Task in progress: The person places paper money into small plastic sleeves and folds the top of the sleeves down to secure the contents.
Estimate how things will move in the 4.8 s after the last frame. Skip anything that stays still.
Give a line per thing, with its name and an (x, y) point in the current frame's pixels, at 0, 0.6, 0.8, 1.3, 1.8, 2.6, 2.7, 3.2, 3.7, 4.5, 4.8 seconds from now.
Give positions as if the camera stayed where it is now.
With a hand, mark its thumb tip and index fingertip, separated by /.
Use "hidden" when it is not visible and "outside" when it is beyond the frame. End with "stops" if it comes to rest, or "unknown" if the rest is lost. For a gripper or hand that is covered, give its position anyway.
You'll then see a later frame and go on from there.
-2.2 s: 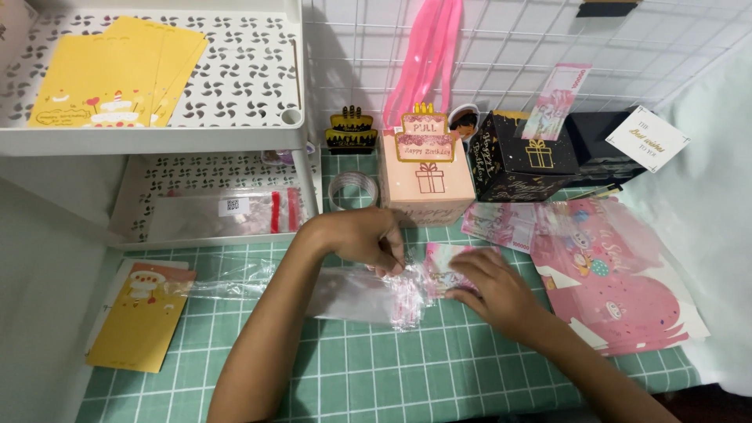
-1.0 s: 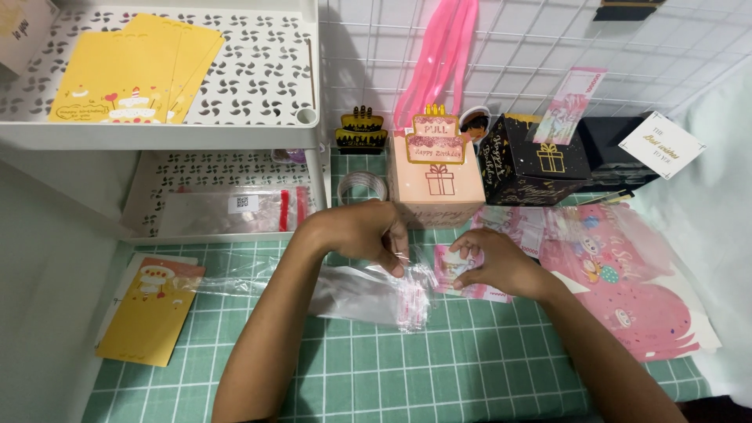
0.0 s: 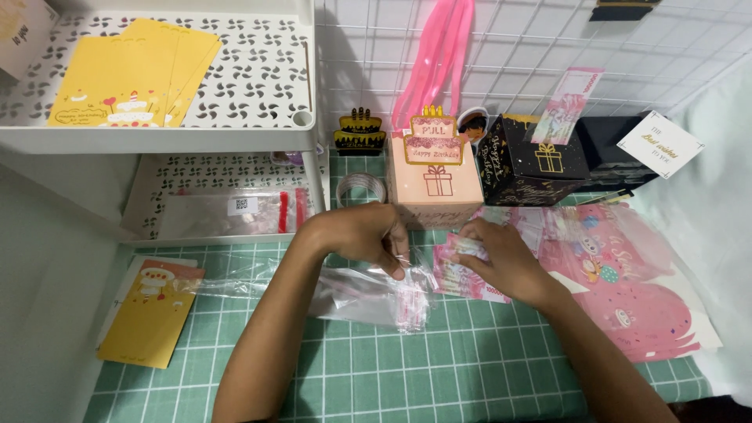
pink banknote: (474, 264) (482, 252) (463, 271) (459, 290) (456, 279) (456, 272) (449, 271) (436, 273) (423, 273) (403, 280) (400, 281)
clear plastic sleeve: (370, 290) (368, 290) (367, 290) (367, 290) (368, 291) (372, 291) (372, 289) (382, 286) (387, 283) (396, 281) (397, 282)
left hand: (399, 285)/(397, 269) (403, 283)/(404, 268) (402, 283)/(406, 269) (406, 284)/(410, 275) (410, 279)/(406, 272) (415, 281)/(405, 275) (418, 280)/(411, 274) (428, 276)/(425, 262) (433, 276)/(431, 263) (434, 276)/(432, 262) (435, 279)/(439, 267)
right hand: (452, 258)/(457, 239) (482, 250)/(490, 194) (448, 266)/(455, 221) (439, 290)/(431, 233) (445, 295)/(444, 222) (480, 258)/(476, 261) (474, 259)/(470, 258) (481, 270)/(478, 260) (475, 278)/(475, 260) (452, 295)/(445, 267) (443, 299)/(435, 269)

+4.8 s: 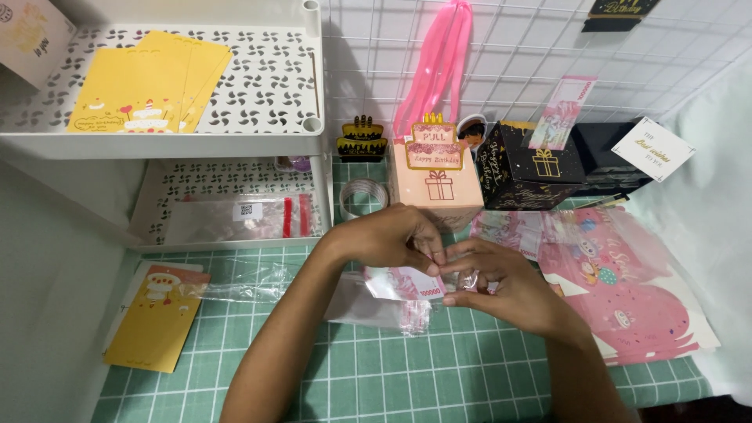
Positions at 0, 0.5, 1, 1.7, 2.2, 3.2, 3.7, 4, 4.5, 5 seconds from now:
pink banknote: (404, 282) (397, 291) (415, 280) (529, 230) (514, 230) (514, 230) (514, 230) (514, 230) hidden hidden
clear plastic sleeve: (402, 283) (398, 291) (418, 279) (539, 231) (523, 230) (523, 230) (523, 230) (523, 230) hidden hidden
pink banknote: (480, 292) (480, 292) (480, 292) (480, 292) (480, 292) (478, 290) (470, 297) (473, 311) (513, 247) (514, 214)
clear plastic sleeve: hidden hidden hidden (376, 301) (376, 301) (378, 299) (379, 290) (377, 286) (382, 270) (389, 264)
left hand: (439, 279)/(442, 269) (444, 290)/(447, 275) (438, 279)/(442, 255) (411, 276)/(412, 266) (397, 274)/(399, 271) (397, 282)/(408, 284) (416, 270)/(415, 272) (418, 275)/(416, 266) (435, 249)/(431, 243) (427, 251)/(441, 227)
right hand: (447, 299)/(438, 270) (437, 301)/(440, 283) (466, 271)/(484, 234) (556, 234)/(582, 220) (456, 308)/(463, 275) (462, 313)/(462, 306) (460, 314)/(473, 278) (468, 296)/(469, 294) (507, 229)/(516, 215) (487, 215)/(515, 206)

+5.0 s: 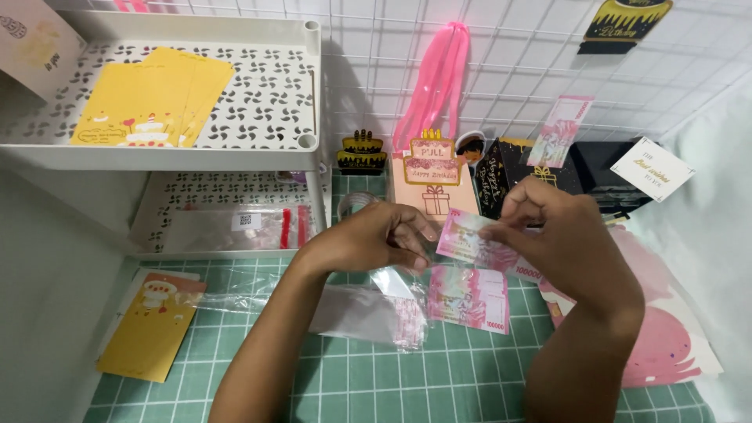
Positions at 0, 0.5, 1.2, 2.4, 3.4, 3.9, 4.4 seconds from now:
pink banknote: (490, 247) (494, 265) (483, 279) (456, 257) (444, 252) (427, 253) (415, 255)
clear plastic sleeve: (383, 281) (387, 285) (386, 292) (390, 280) (398, 273) (406, 265) (408, 262)
left hand: (422, 269)/(437, 245) (425, 271)/(438, 247) (431, 284)/(447, 256) (428, 270)/(447, 238) (434, 264)/(449, 231) (437, 260)/(452, 223) (438, 257)/(446, 221)
right hand: (483, 234)/(510, 227) (482, 257)/(506, 247) (462, 278)/(485, 257) (477, 245)/(480, 251) (476, 253)/(486, 247) (469, 251)/(470, 246) (469, 269)/(460, 243)

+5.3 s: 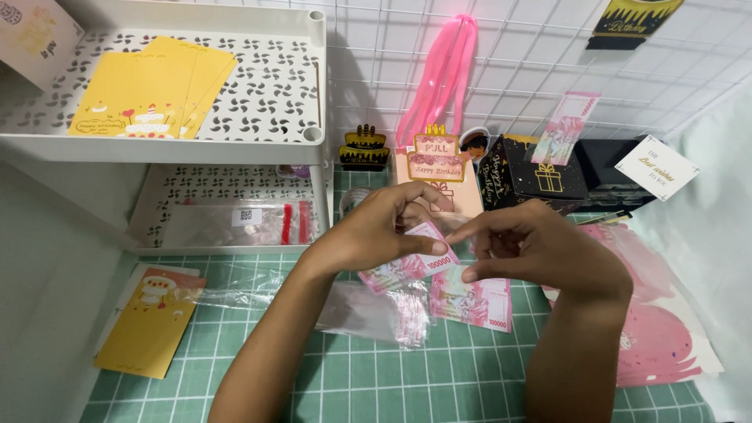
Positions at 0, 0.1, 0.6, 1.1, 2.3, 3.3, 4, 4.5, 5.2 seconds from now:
pink banknote: (408, 261) (407, 262) (406, 261) (395, 274) (487, 260) (516, 251) stops
clear plastic sleeve: (404, 263) (405, 263) (405, 263) (400, 272) (498, 261) (524, 251) stops
pink banknote: (471, 298) (471, 298) (471, 298) (471, 298) (471, 298) (471, 298) (471, 298) (470, 304) (465, 284)
left hand: (444, 252)/(451, 214) (445, 253)/(453, 214) (447, 249)/(450, 213) (445, 256)/(450, 212) (449, 269)/(451, 244) (394, 272)/(395, 269) (400, 302)/(407, 294) (402, 304)/(406, 279) (398, 287)/(402, 267)
right hand: (465, 281)/(448, 249) (460, 281)/(442, 251) (463, 279)/(444, 248) (459, 280)/(441, 253) (550, 250)/(568, 222) (460, 330)/(467, 302) (455, 337)/(462, 327) (464, 337)/(470, 299) (470, 287)/(457, 274)

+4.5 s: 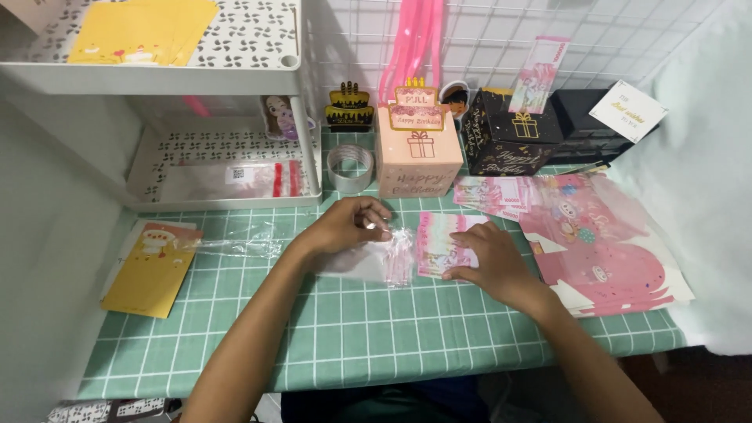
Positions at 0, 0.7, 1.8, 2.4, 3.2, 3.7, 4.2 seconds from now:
pink banknote: (454, 246) (446, 219) (438, 205) (433, 198) (425, 205) (421, 216) (419, 217)
left hand: (388, 241)/(391, 220) (383, 225)/(386, 208) (384, 234)/(389, 219) (383, 235)/(390, 223) (386, 238)/(391, 222) (387, 239)/(390, 223) (397, 238)/(403, 223)
right hand: (449, 275)/(454, 242) (450, 221)/(439, 212) (442, 200)/(447, 198) (437, 196)/(442, 191) (429, 203)/(435, 197) (428, 217)/(430, 209) (425, 218)/(427, 209)

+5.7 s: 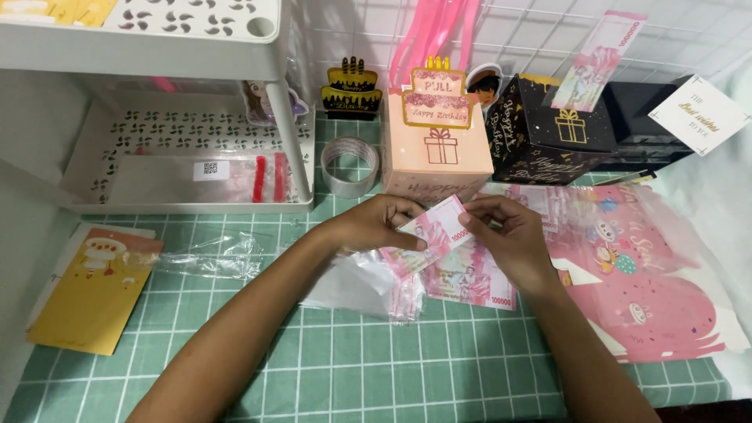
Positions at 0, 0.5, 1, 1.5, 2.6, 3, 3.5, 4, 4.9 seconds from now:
pink banknote: (427, 236) (428, 236) (422, 241) (419, 242) (392, 263) (391, 263) (392, 266) (497, 216) (519, 211)
clear plastic sleeve: (378, 266) (381, 270) (383, 269) (382, 269) (389, 265) (388, 265) (393, 266) (507, 215) (529, 213)
left hand: (430, 250)/(439, 226) (427, 245)/(434, 223) (431, 245)/(439, 223) (427, 244)/(435, 223) (420, 241)/(427, 219) (421, 242)/(428, 218) (431, 246)/(438, 224) (423, 255)/(434, 225) (364, 299)/(373, 264)
right hand: (461, 216)/(465, 204) (464, 216)/(469, 204) (455, 226)/(456, 207) (462, 226)/(462, 214) (450, 226)/(441, 249) (447, 228)/(446, 223) (440, 243)/(459, 204) (545, 216)/(569, 202) (464, 305)/(461, 292)

